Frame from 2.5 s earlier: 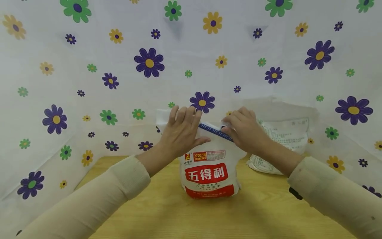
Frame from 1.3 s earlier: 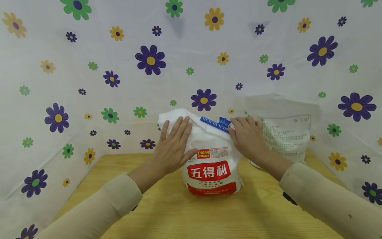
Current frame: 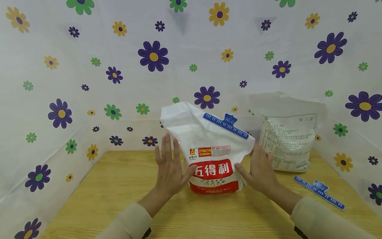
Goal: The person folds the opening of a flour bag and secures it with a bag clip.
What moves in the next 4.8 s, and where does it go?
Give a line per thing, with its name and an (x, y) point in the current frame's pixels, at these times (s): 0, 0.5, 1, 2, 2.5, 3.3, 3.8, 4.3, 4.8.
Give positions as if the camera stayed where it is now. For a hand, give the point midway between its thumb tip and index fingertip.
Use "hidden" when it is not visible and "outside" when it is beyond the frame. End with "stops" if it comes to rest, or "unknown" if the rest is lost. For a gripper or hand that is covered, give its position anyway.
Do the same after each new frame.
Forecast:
white flour bag with red label: (212, 151) (212, 151) (211, 152) (211, 151) (211, 150) (211, 146) stops
left hand: (180, 150) (178, 155) (184, 158) (191, 165) (191, 165) (191, 162) stops
right hand: (232, 152) (229, 159) (224, 164) (222, 169) (222, 169) (222, 167) stops

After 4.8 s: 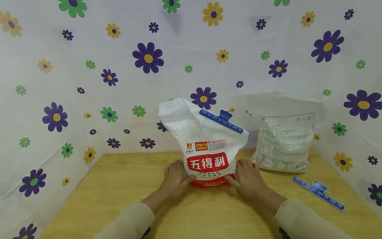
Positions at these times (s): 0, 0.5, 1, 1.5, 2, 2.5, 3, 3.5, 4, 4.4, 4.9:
white flour bag with red label: (208, 145) (208, 145) (208, 144) (208, 141) (208, 140) (208, 138) (207, 136) (207, 135) (206, 133) (206, 131) (205, 129)
left hand: (185, 164) (186, 165) (186, 164) (186, 160) (186, 159) (185, 158) stops
right hand: (221, 166) (221, 166) (221, 165) (221, 163) (221, 162) (221, 161) (220, 158) (219, 158) stops

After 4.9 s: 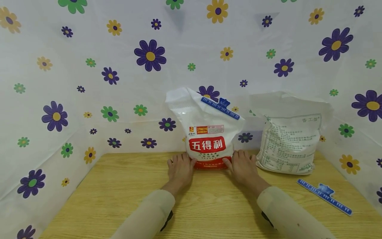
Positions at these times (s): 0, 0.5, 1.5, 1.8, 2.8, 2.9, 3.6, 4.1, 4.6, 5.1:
left hand: (186, 157) (186, 157) (186, 160) (189, 160) (209, 168) (211, 168) (216, 170) stops
right hand: (220, 156) (220, 156) (227, 156) (233, 158) (253, 150) (256, 147) (269, 141) (268, 141) (268, 139) (267, 108)

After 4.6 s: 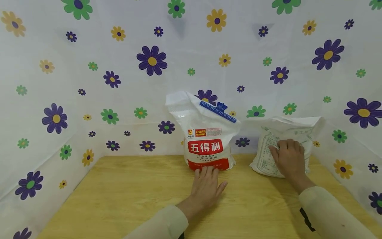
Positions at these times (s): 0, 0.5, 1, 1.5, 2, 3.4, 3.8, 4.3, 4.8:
white flour bag with green print: (284, 147) (283, 143) (280, 145) (281, 146) (280, 148) (281, 150) (278, 151) (275, 152) (273, 154)
left hand: (214, 173) (214, 173) (214, 174) (214, 174) (214, 175) (216, 172) (218, 171) (221, 171) (225, 170)
right hand: (265, 143) (263, 113) (255, 130) (260, 139) (256, 134) (264, 148) (261, 149) (259, 152) (257, 154)

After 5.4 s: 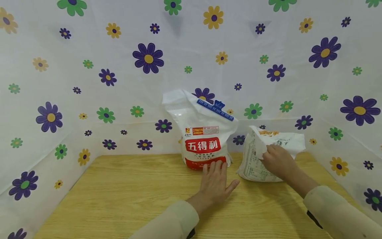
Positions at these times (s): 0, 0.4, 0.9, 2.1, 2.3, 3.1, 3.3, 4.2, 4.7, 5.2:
white flour bag with green print: (267, 154) (265, 156) (265, 157) (262, 161) (259, 161) (252, 163) (249, 164) (235, 163) (228, 163) (218, 162)
left hand: (224, 169) (227, 167) (228, 166) (226, 172) (226, 174) (220, 177) (218, 178) (202, 182) (193, 185) (182, 181)
right hand: (250, 153) (250, 154) (248, 157) (245, 157) (248, 155) (246, 147) (246, 147) (236, 140) (231, 133) (216, 122)

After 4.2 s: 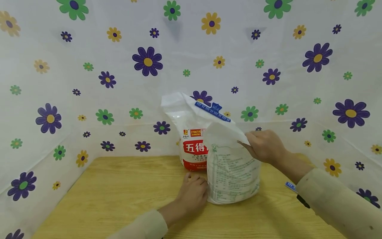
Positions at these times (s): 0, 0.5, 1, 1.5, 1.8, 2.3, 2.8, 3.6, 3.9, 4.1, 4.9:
white flour bag with green print: (232, 164) (225, 163) (215, 162) (212, 162) (212, 160) (213, 160) (212, 161) (212, 164) stops
left hand: (200, 183) (191, 186) (180, 182) (175, 173) (165, 154) (179, 118) (186, 113) (186, 116) (206, 124) (203, 127) (199, 128)
right hand: (233, 141) (228, 134) (213, 124) (197, 118) (217, 115) (227, 129) (228, 141) (223, 147) (221, 145) (218, 137) (228, 144)

